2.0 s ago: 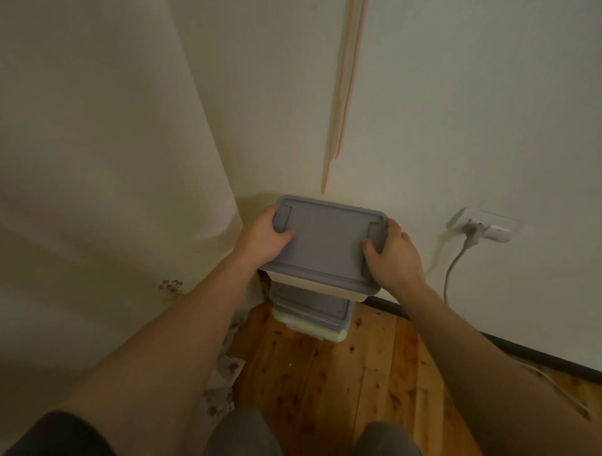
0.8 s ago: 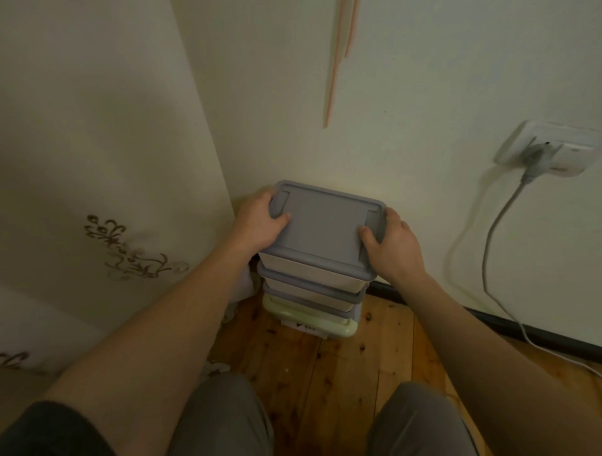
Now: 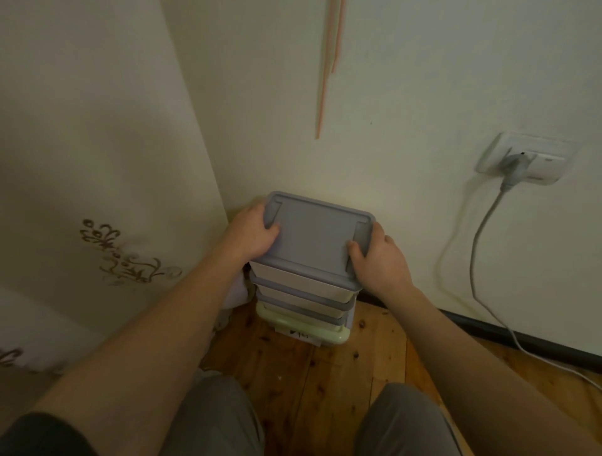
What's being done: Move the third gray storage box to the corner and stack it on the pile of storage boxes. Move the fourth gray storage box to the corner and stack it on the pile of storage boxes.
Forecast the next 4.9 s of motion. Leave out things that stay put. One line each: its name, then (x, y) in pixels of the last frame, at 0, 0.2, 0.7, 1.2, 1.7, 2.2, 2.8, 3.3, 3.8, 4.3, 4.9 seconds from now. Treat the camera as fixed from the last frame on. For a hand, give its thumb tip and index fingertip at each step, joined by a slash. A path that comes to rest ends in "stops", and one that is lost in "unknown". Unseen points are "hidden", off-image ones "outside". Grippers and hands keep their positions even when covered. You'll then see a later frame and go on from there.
left hand: (278, 223)/(269, 206) (279, 223)/(270, 208) (278, 182)/(258, 179) outside unknown
right hand: (350, 239)/(373, 222) (351, 239)/(371, 225) (368, 194)/(388, 186) outside unknown

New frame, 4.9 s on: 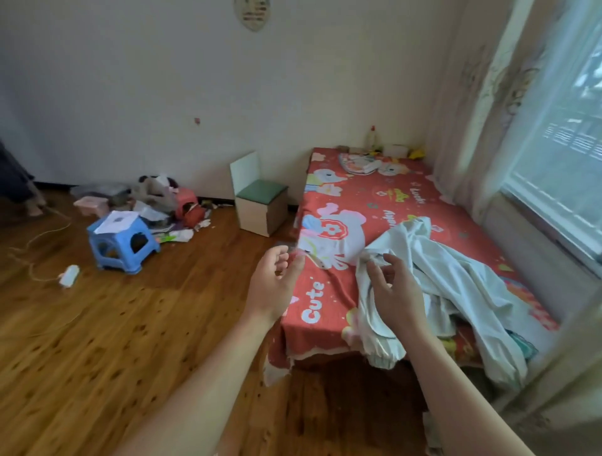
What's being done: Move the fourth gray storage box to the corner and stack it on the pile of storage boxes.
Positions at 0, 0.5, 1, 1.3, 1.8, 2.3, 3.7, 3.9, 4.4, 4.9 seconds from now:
left hand: (304, 251)/(292, 245) (230, 225)/(226, 219) (203, 198)/(201, 195) (213, 191)/(212, 189) (235, 170)/(232, 170) (231, 162)/(229, 163) (264, 161)/(261, 164) (266, 166)/(262, 169) (269, 177)/(266, 181) (274, 197)/(270, 202)
right hand: (370, 261)/(381, 255) (295, 233)/(310, 228) (254, 208)/(269, 203) (259, 197)/(273, 195) (272, 176)/(280, 176) (264, 168)/(272, 168) (285, 163)/(292, 166) (285, 168)/(291, 170) (285, 179)/(292, 182) (288, 203)/(297, 206)

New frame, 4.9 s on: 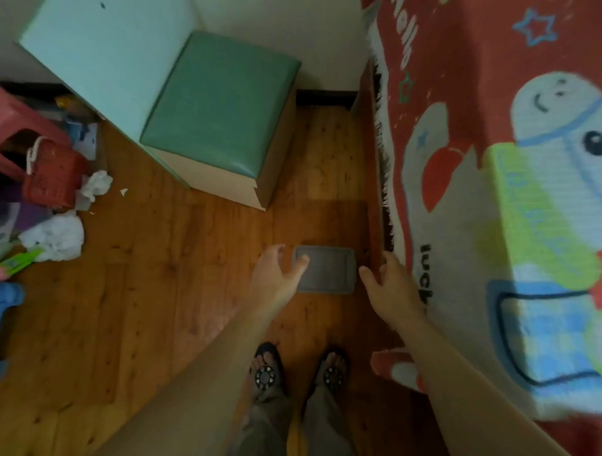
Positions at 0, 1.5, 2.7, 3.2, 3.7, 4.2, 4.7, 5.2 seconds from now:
white storage box with gray lid: (325, 269) (324, 268) (322, 137) outside hidden hidden hidden hidden
left hand: (306, 252)/(283, 239) (309, 270)/(293, 247) (279, 103)/(224, 53) unknown
right hand: (361, 263)/(385, 247) (328, 266)/(354, 249) (371, 105)/(423, 58) unknown

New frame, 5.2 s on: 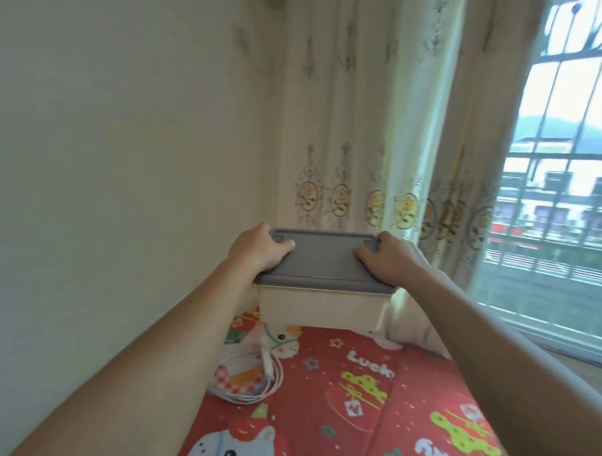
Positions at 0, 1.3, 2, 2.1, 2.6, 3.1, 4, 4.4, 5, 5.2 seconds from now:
left hand: (294, 239)/(272, 235) outside unknown

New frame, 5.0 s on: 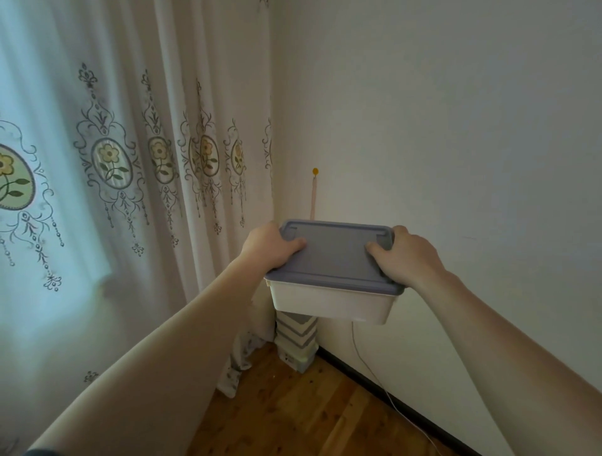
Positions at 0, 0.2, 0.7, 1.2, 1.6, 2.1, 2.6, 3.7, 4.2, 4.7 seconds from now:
white storage box with gray lid: (334, 269) (316, 257) (284, 232) (283, 233) (292, 227) (296, 230) (294, 248) (296, 295) stops
left hand: (305, 236)/(279, 234) (290, 228)/(267, 225) (265, 210)/(251, 207) (268, 216)/(258, 213) (280, 213)/(271, 210) (285, 221)/(280, 219) (284, 238)/(282, 235) (287, 285)/(285, 279) stops
right hand: (370, 239)/(391, 233) (348, 230)/(367, 225) (306, 215)/(323, 215) (302, 219)/(317, 220) (309, 216)/(322, 218) (311, 222)/(324, 223) (308, 243)/(322, 243) (308, 292)/(318, 291) stops

